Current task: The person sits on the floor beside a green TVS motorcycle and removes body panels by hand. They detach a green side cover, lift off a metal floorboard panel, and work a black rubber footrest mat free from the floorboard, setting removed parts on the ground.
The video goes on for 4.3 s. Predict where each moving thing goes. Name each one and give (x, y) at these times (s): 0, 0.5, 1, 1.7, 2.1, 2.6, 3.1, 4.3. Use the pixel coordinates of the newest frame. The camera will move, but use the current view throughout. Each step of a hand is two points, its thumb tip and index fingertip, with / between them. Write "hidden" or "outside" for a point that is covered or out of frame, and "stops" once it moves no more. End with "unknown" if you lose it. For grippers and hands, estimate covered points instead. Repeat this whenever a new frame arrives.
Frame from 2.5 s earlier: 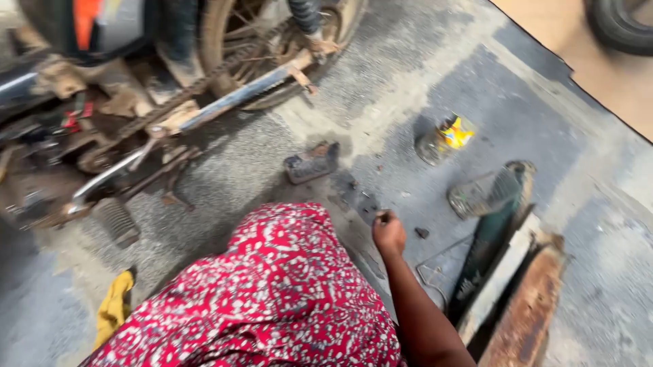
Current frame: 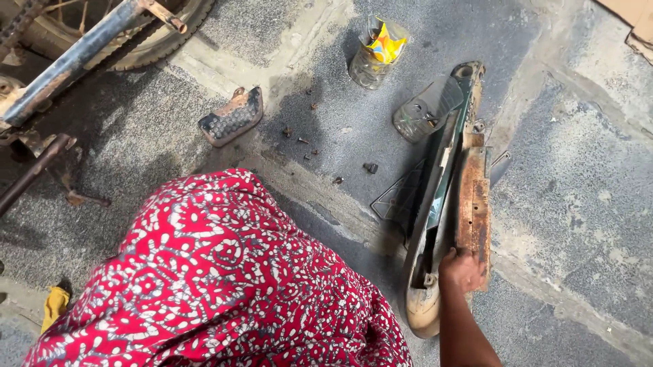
green metal side panel with pointed end and rusty inside: (473, 209) (515, 157) (284, 49) outside outside hidden hidden outside
right hand: (448, 250)/(459, 252) (530, 196)/(533, 195) (390, 39)/(382, 43) outside outside outside outside outside

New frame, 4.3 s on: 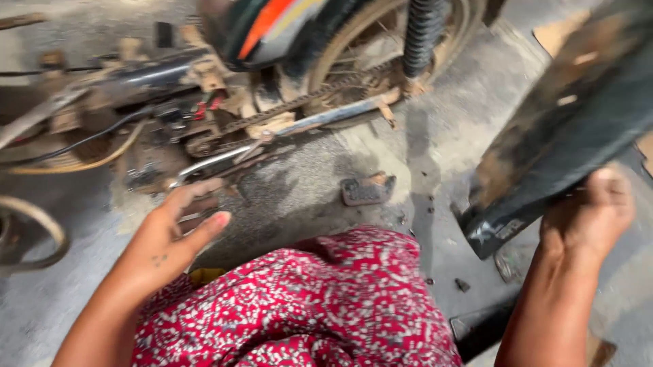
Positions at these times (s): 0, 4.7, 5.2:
green metal side panel with pointed end and rusty inside: (566, 122) (334, 193) (334, 193)
left hand: (227, 220)/(222, 187) (203, 147)/(205, 133) (139, 198)/(149, 199)

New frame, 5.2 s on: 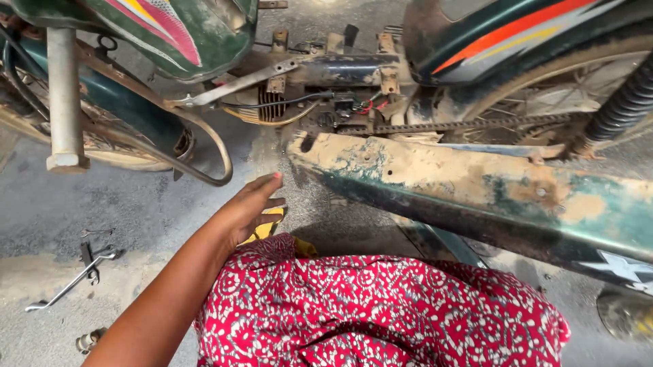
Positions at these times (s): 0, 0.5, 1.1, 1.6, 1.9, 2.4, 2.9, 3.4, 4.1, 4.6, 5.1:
dusty green metal side panel with oval cutout: hidden (417, 183) (364, 175) (343, 138) (338, 140) (345, 194) (345, 193) (344, 138) (332, 130) (329, 129) (335, 128)
left hand: (281, 176)/(281, 178) (232, 154)/(255, 162) (249, 159)/(242, 163) (239, 153)/(223, 148) (239, 155)/(225, 147) (231, 196)/(221, 183) (241, 191)/(227, 175) (229, 144)/(210, 128) (238, 133)/(213, 124) (243, 134)/(223, 130) (247, 131)/(222, 128)

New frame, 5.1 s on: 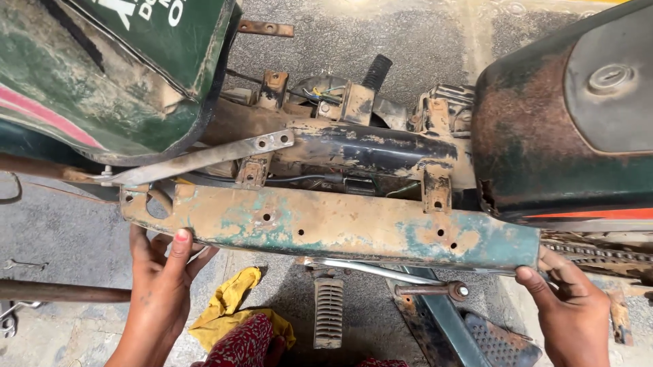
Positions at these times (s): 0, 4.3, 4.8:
dusty green metal side panel with oval cutout: (332, 226) (363, 224) (363, 212)
left hand: (182, 231)/(152, 208) (186, 230)/(131, 195) (183, 214)/(128, 184)

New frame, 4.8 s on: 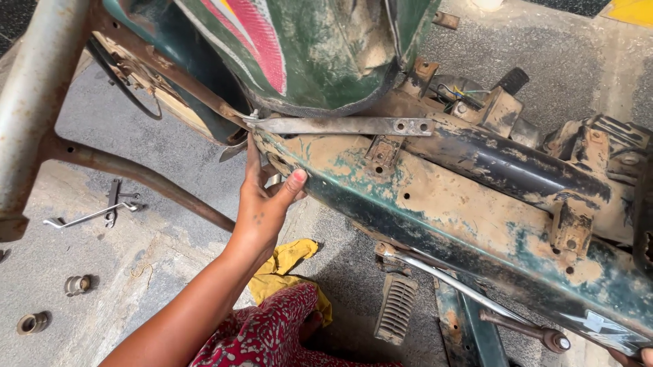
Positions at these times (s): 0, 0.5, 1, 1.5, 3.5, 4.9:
green metal side panel with pointed end and rusty inside: (469, 331) (469, 331) (469, 331) (469, 331) outside outside
dusty green metal side panel with oval cutout: (449, 219) (446, 215) (424, 207) (420, 202) (430, 205) (430, 205)
left hand: (300, 173)/(254, 134) (303, 168)/(254, 130) (301, 186)/(246, 141) (303, 186)/(249, 143) unknown

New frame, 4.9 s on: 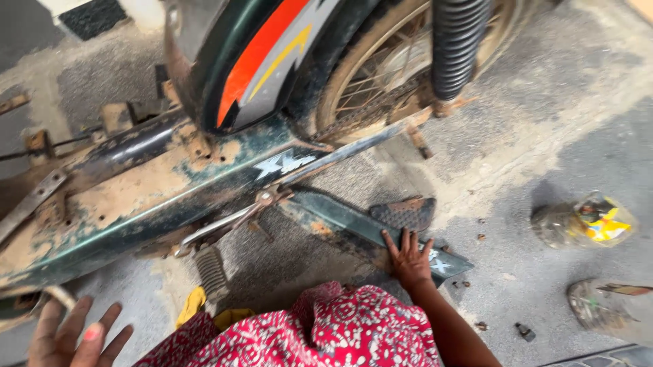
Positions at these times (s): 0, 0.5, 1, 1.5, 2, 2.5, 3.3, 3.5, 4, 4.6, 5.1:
green metal side panel with pointed end and rusty inside: (362, 234) (365, 238) (420, 254) (522, 265) (415, 259) outside hidden outside outside outside outside
right hand: (392, 266)/(388, 228) (399, 271)/(392, 229) (458, 308)/(448, 267) (568, 364)/(598, 334) (547, 324)/(568, 286) (366, 311)/(366, 217) (94, 296)/(111, 205) (80, 323)/(114, 247) outside/(137, 283) (123, 318)/(124, 251) (139, 330)/(101, 270)

